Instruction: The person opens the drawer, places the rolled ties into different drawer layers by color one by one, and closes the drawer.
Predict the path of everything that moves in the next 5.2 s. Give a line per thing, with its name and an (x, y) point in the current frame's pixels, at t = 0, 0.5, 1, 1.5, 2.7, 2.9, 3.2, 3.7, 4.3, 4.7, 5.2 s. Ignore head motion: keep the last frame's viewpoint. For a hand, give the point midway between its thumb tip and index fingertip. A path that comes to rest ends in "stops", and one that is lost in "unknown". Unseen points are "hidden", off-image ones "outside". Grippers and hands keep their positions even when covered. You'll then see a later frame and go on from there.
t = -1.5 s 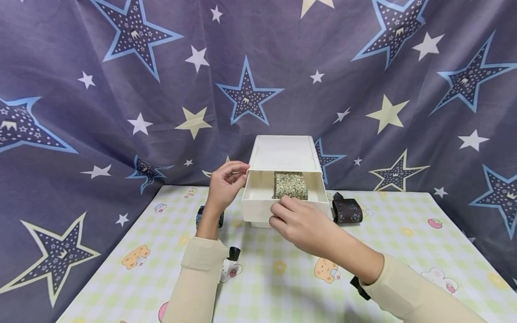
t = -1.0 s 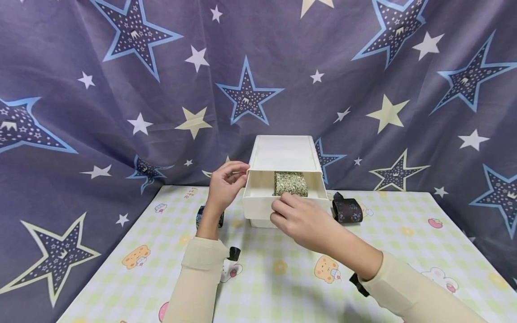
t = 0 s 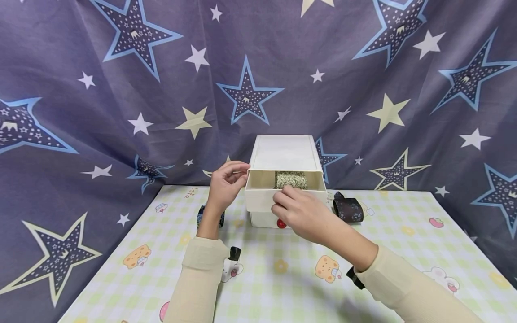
white drawer with red knob: (285, 193) (285, 192) (285, 191) (285, 190) (285, 186) stops
right hand: (274, 207) (274, 204) (274, 202) (273, 199) (273, 192) stops

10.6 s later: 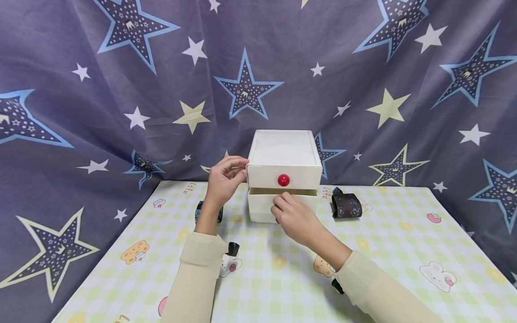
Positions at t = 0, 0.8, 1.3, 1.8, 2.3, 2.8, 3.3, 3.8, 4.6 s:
white drawer with red knob: (283, 203) (282, 204) (283, 205) (282, 205) (283, 208) (283, 210) (283, 212) (284, 215) (284, 218)
right hand: (271, 210) (271, 213) (270, 214) (271, 218) (271, 221) (271, 226) (271, 230) (272, 234) (272, 241)

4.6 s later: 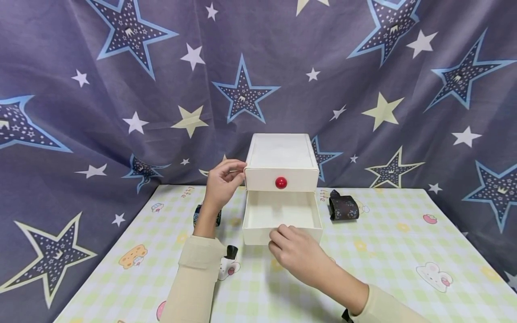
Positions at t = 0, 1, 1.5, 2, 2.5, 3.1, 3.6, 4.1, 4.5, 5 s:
right hand: (270, 243) (270, 252) (269, 256) (269, 251) (287, 229) (322, 202) (333, 198) (332, 205) stops

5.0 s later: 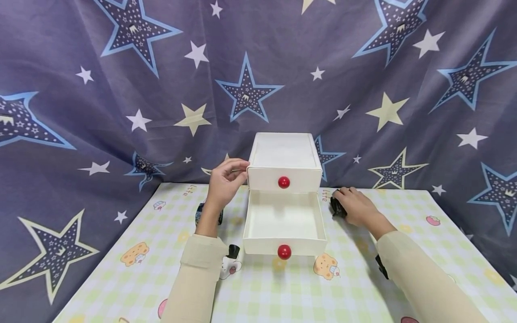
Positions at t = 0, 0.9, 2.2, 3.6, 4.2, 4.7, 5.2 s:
dark brown floral rolled tie: (345, 206) (344, 206) (350, 192) (339, 196) (329, 199) (319, 204) (305, 209)
right hand: (330, 205) (329, 206) (336, 192) (326, 194) (316, 199) (307, 205) (294, 208)

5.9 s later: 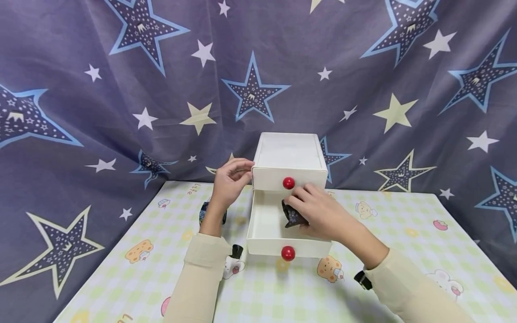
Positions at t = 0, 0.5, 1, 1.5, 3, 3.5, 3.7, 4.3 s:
right hand: (287, 213) (282, 215) (277, 221) (278, 219) (272, 248) (270, 255) (271, 257) (275, 259)

